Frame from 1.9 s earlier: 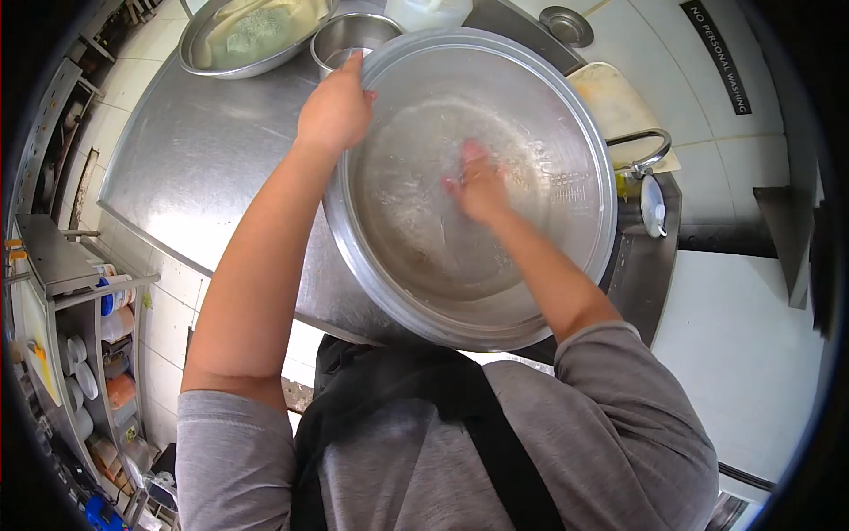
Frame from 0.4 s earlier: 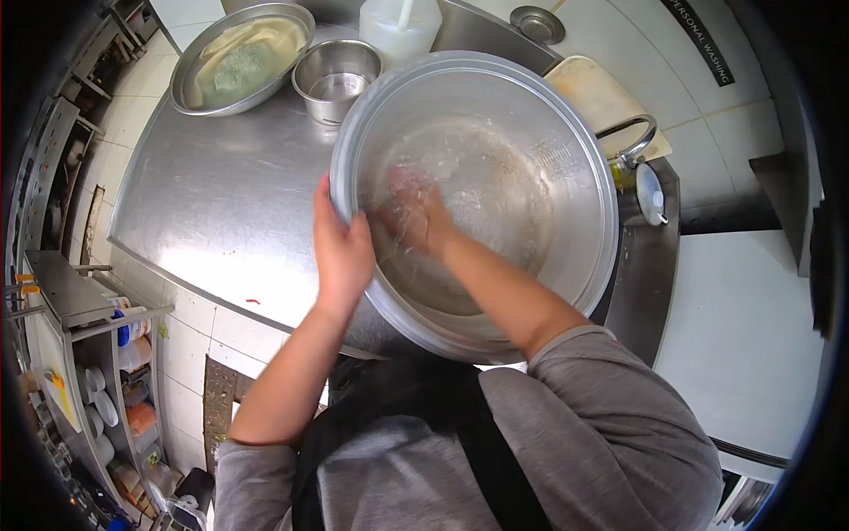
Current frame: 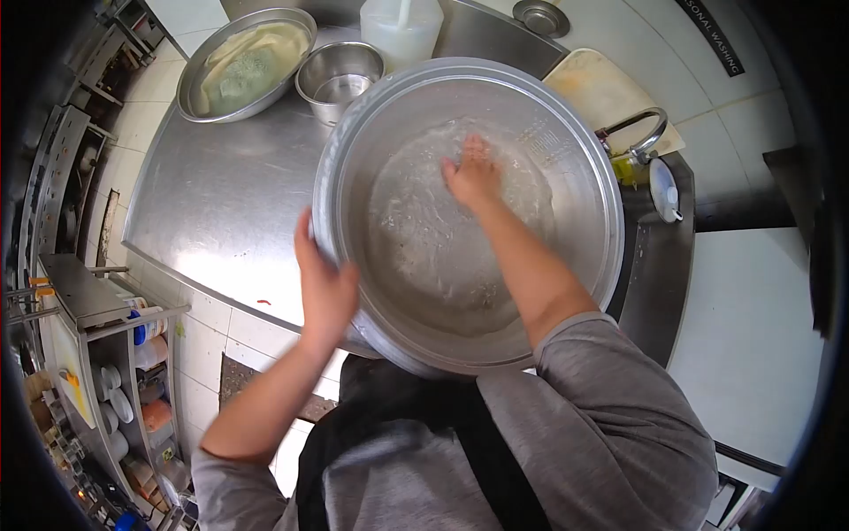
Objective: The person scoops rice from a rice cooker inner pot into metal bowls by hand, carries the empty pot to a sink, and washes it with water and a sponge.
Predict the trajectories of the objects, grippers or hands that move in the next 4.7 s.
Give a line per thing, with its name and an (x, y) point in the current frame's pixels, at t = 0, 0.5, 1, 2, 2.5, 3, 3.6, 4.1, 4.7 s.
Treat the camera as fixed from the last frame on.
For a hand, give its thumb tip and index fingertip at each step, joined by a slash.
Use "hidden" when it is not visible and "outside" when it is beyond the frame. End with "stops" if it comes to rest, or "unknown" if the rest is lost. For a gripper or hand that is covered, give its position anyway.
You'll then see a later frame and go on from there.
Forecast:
large metal rice cooker inner pot: (468, 215) (462, 223) (464, 226) (436, 235) (433, 231) (429, 227) (427, 225) (425, 226) (422, 231)
small white plastic ring piece: hidden hidden hidden (473, 174) (437, 170) (400, 168) (431, 149) (417, 183) hidden
left hand: (350, 253)/(315, 205) (332, 197)/(319, 187) (346, 146)/(329, 116) (299, 232)/(276, 203) (305, 178)/(281, 149) (303, 178)/(280, 152) stops
right hand: (442, 162)/(465, 137) (425, 169)/(444, 142) (432, 177)/(451, 153) (479, 172)/(479, 170) (405, 195)/(399, 187) (406, 177)/(401, 173) (434, 156)/(430, 145) (429, 184)/(417, 176) (397, 217)/(396, 182)

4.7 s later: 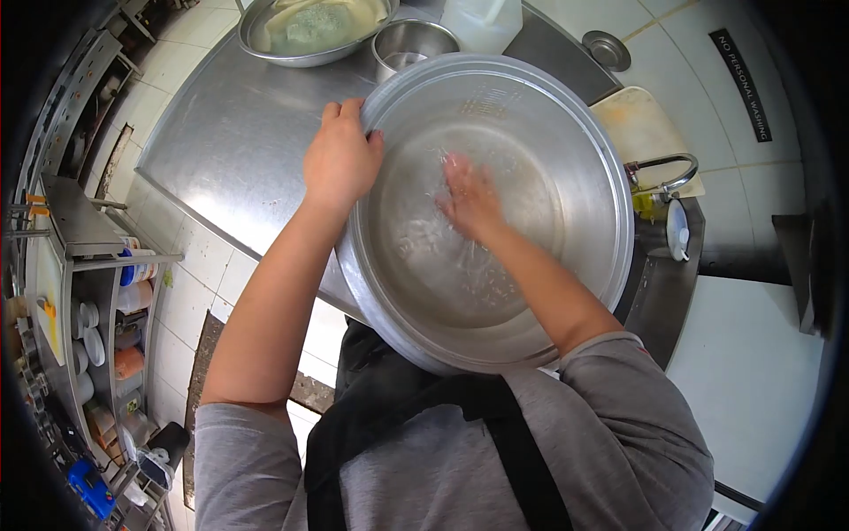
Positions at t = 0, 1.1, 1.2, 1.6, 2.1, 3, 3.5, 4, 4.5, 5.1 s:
large metal rice cooker inner pot: (484, 212) (511, 222) (510, 223) (504, 227) (503, 228) (503, 230) (493, 238) (494, 238) (500, 235) (519, 235)
left hand: (374, 134)/(356, 105) (381, 215)/(367, 194) (381, 215)/(366, 195) (381, 214)/(365, 193) (380, 216)/(362, 194) (383, 209)/(363, 185) (383, 213)/(361, 188) (380, 211)/(359, 186) (384, 209)/(365, 186) (390, 206)/(376, 184)
right hand: (442, 199)/(447, 165) (423, 196)/(445, 161) (406, 203)/(423, 162) (404, 216)/(420, 175) (440, 208)/(457, 175) (427, 247)/(440, 202) (549, 252)/(558, 229) (447, 294)/(432, 274) (470, 257)/(468, 224) (537, 202)/(553, 207)

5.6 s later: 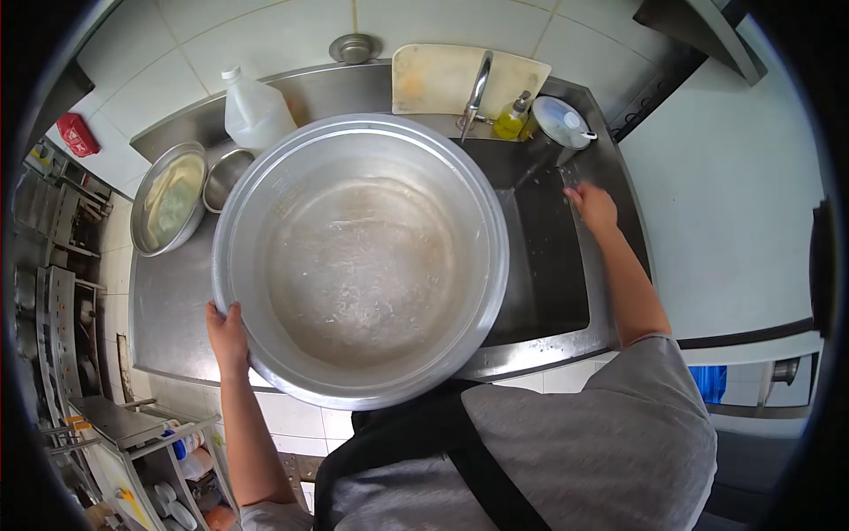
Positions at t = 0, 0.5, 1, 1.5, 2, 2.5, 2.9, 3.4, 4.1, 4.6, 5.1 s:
large metal rice cooker inner pot: (361, 260) (368, 251) (387, 211) (364, 113) (345, 202) (304, 274) (288, 301) (328, 259) stops
small white plastic ring piece: (568, 179) (581, 214) stops
small metal bowl with residue: hidden (511, 241) (511, 241) (511, 241) (511, 241) (478, 252) (499, 223) (509, 201) (509, 201) hidden hidden
small metal bowl: hidden hidden hidden hidden hidden hidden (475, 272) (482, 301) (502, 248) (500, 202) (500, 202)
left hand: (234, 305)/(229, 299) (257, 291)/(248, 276) (464, 181)/(457, 182) (612, 166)/(610, 158) (455, 171)/(451, 144) (150, 357)/(121, 330) (194, 406)/(184, 394) (248, 361)/(238, 353) (251, 352)/(242, 350) stops
right hand: (565, 190)/(580, 194) (486, 246)/(476, 248) (450, 258)/(446, 247) (395, 260)/(392, 260) (405, 269)/(401, 264) (480, 237)/(479, 232) (515, 220)/(520, 215) (491, 284)/(485, 271) (523, 235)/(524, 230) (488, 117)/(479, 128) (485, 125)/(480, 131)

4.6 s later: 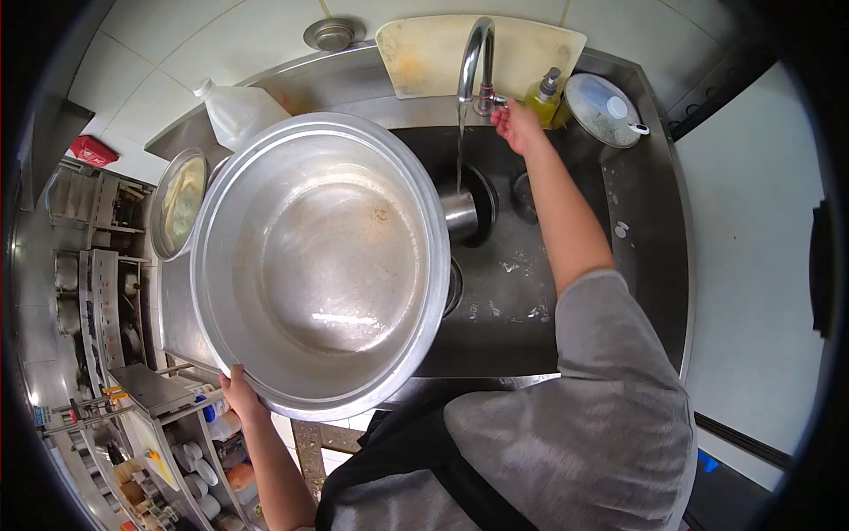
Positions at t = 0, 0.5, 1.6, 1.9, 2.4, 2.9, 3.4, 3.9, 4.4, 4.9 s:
large metal rice cooker inner pot: (320, 267) (322, 266) (325, 271) (322, 284) (267, 309) (243, 310) (244, 309) (245, 310) (264, 304) (260, 314)
chrome faucet handle: (499, 104) (499, 107) (453, 127) (453, 127) hidden hidden hidden hidden hidden hidden
blue sponge with scouring pad: hidden hidden (646, 71) (331, 222) (295, 229) (300, 220) (305, 211) (313, 228) (292, 245) (273, 261)
left hand: (239, 365)/(234, 358) (238, 365)/(232, 359) (229, 332)/(209, 331) (230, 312)/(209, 303) (228, 310)/(215, 298) (224, 308)/(214, 293) (224, 309)/(216, 294) (223, 308)/(215, 293) (229, 305)/(228, 294) (229, 327)/(221, 319)
right hand: (509, 100)/(498, 114) (505, 111)/(499, 118) (638, 59)/(658, 56) (343, 232)/(327, 203) (304, 251)/(300, 235) (300, 286)/(293, 274) (312, 229)/(312, 218) (321, 241)/(324, 231) (286, 283)/(285, 275) (282, 266)/(282, 261)

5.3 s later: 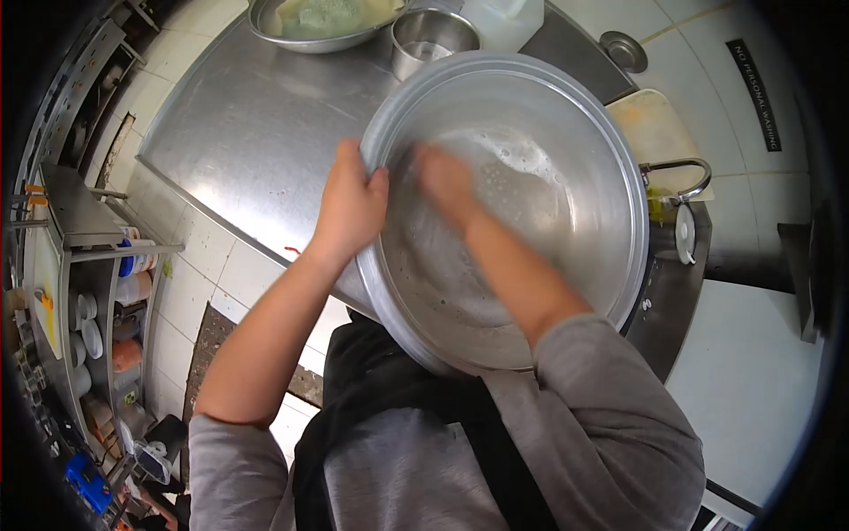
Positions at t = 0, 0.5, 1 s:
large metal rice cooker inner pot: (501, 212) (485, 212) (472, 206)
blue sponge with scouring pad: (422, 159) (511, 139) (421, 150)
left hand: (378, 182)/(363, 157) (383, 136)/(371, 96) (378, 138)/(365, 112)
right hand: (431, 166)/(431, 165) (484, 154)/(489, 163) (418, 159)/(422, 153)

